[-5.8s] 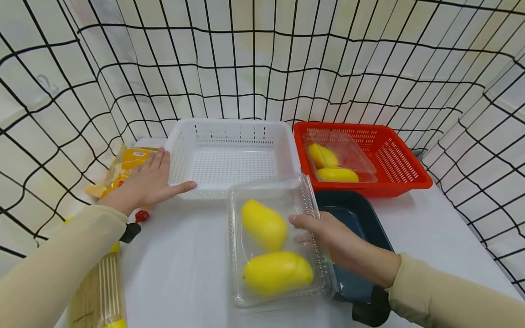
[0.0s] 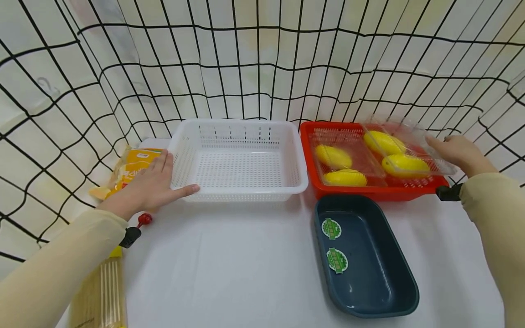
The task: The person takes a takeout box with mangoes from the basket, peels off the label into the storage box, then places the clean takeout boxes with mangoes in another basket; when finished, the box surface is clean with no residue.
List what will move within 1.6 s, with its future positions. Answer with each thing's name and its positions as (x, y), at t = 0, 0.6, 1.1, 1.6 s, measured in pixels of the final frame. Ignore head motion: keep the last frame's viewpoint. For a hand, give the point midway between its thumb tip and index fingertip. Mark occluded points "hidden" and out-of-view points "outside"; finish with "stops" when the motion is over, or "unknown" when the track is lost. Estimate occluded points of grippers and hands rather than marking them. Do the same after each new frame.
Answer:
right hand: (422, 135) (388, 134) (384, 139) unknown

